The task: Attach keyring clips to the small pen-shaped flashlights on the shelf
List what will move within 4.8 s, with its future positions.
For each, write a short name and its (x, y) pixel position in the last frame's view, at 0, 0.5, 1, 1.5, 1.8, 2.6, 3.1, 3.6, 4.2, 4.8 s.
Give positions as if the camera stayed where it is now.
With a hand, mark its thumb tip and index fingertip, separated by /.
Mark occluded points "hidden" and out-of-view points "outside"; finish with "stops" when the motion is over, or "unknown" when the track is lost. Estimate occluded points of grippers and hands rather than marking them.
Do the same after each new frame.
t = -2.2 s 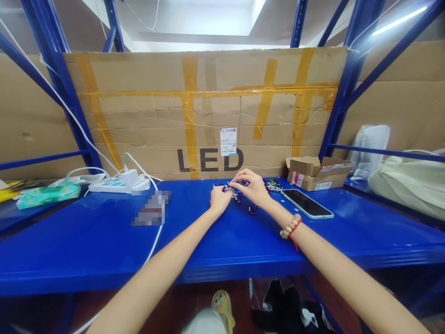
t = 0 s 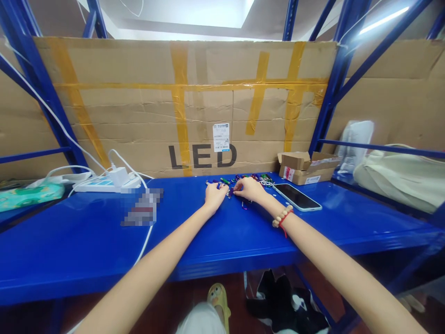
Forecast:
right hand: (235, 191)/(234, 191) (224, 185)/(223, 183) (222, 186)/(220, 182) (224, 183)/(223, 181) (224, 184)/(224, 183) (220, 183)/(223, 187) (221, 175)/(225, 201) (220, 181)/(227, 193) (223, 185)/(222, 184) (227, 190)/(228, 191)

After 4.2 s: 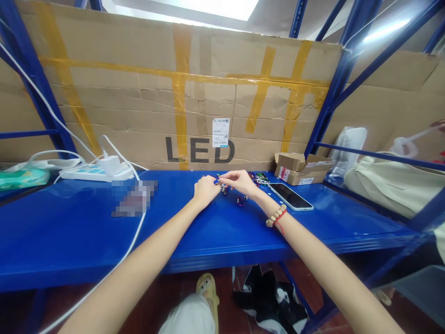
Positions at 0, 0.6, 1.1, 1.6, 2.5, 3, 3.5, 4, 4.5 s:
small blue pen-shaped flashlight: (216, 182) (221, 185) (221, 189) (220, 189) (205, 176) (196, 173) (204, 174) stops
left hand: (223, 182)/(218, 187) (223, 187)/(220, 192) (223, 191)/(221, 194) (221, 191)/(220, 194) (209, 176)/(208, 183) (201, 171)/(200, 179) (214, 166)/(204, 180) (211, 168)/(205, 181) (209, 171)/(205, 181)
right hand: (220, 180)/(218, 179) (224, 185)/(224, 187) (222, 189)/(227, 198) (219, 187)/(228, 196) (228, 181)/(229, 184) (238, 184)/(233, 181) (237, 187)/(234, 186) (233, 187)/(235, 187) (238, 178)/(235, 178)

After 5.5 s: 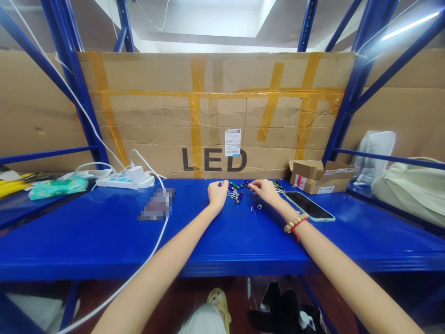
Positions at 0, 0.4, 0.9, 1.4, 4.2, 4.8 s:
small blue pen-shaped flashlight: (220, 184) (222, 185) (228, 189) (229, 191) hidden (221, 184)
left hand: (225, 182)/(222, 191) (227, 182)/(223, 191) (233, 188)/(231, 198) (234, 193)/(233, 198) unknown
right hand: (249, 185)/(248, 188) (245, 190)/(249, 188) (239, 181)/(237, 180) (232, 189)/(231, 189) (256, 194)/(255, 194) (248, 188)/(247, 186)

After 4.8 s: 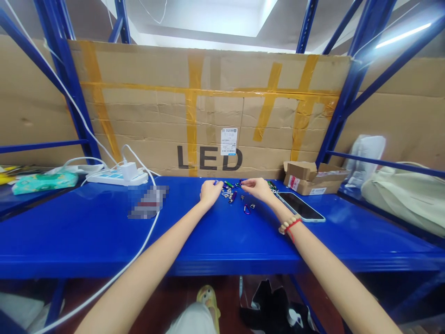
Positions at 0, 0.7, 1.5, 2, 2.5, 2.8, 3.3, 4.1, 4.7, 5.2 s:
small blue pen-shaped flashlight: (215, 183) (224, 191) (227, 197) (225, 196) (228, 202) (229, 200) (217, 187) stops
left hand: (221, 183)/(220, 190) (228, 193)/(229, 198) (229, 200)/(228, 203) (226, 199)/(225, 202) (226, 204)/(227, 209) (231, 202)/(228, 206) (222, 187)/(221, 191) stops
right hand: (242, 188)/(241, 185) (227, 190)/(226, 190) (229, 194)/(235, 203) (227, 194)/(230, 202) (232, 200)/(237, 210) (235, 199)/(238, 203) (235, 179)/(239, 190) (240, 186)/(238, 185) (237, 190)/(235, 192) (240, 191)/(236, 192)

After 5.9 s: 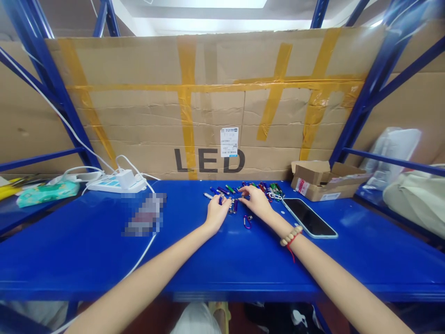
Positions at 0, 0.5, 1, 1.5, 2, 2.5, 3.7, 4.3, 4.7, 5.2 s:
small blue pen-shaped flashlight: (220, 200) (220, 201) (224, 201) (222, 204) (225, 207) (227, 211) (211, 193) (201, 189) (198, 193) (224, 203)
left hand: (228, 201)/(224, 204) (227, 201)/(223, 205) (231, 204)/(230, 204) (227, 203)/(228, 212) (227, 209)/(226, 214) (227, 211)/(226, 216) (218, 191)/(215, 199) (206, 187)/(204, 195) (202, 192)/(203, 198) (228, 204)/(227, 212)
right hand: (241, 199)/(239, 192) (239, 185)/(232, 186) (231, 193)/(229, 192) (226, 200)/(226, 201) (229, 206)/(232, 213) (230, 209)/(241, 219) (244, 196)/(252, 206) (247, 202)/(245, 202) (244, 203)/(245, 203) (232, 199)/(232, 198)

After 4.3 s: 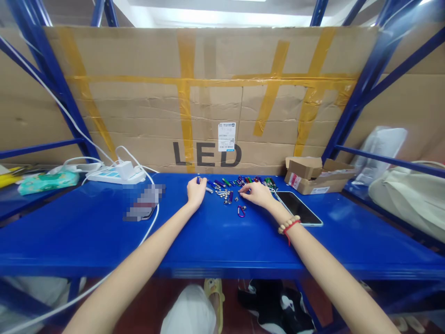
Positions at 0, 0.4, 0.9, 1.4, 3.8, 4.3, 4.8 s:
small blue pen-shaped flashlight: (198, 180) (195, 184) (220, 194) (223, 199) hidden (215, 190) (216, 192)
left hand: (203, 178)/(201, 186) (200, 184)/(200, 189) (224, 194)/(222, 202) (227, 200)/(225, 207) unknown
right hand: (242, 193)/(240, 193) (239, 194)/(240, 195) (228, 189)/(227, 188) (225, 197)/(228, 198) (226, 203)/(223, 200) (231, 204)/(227, 203) (232, 187)/(228, 185)

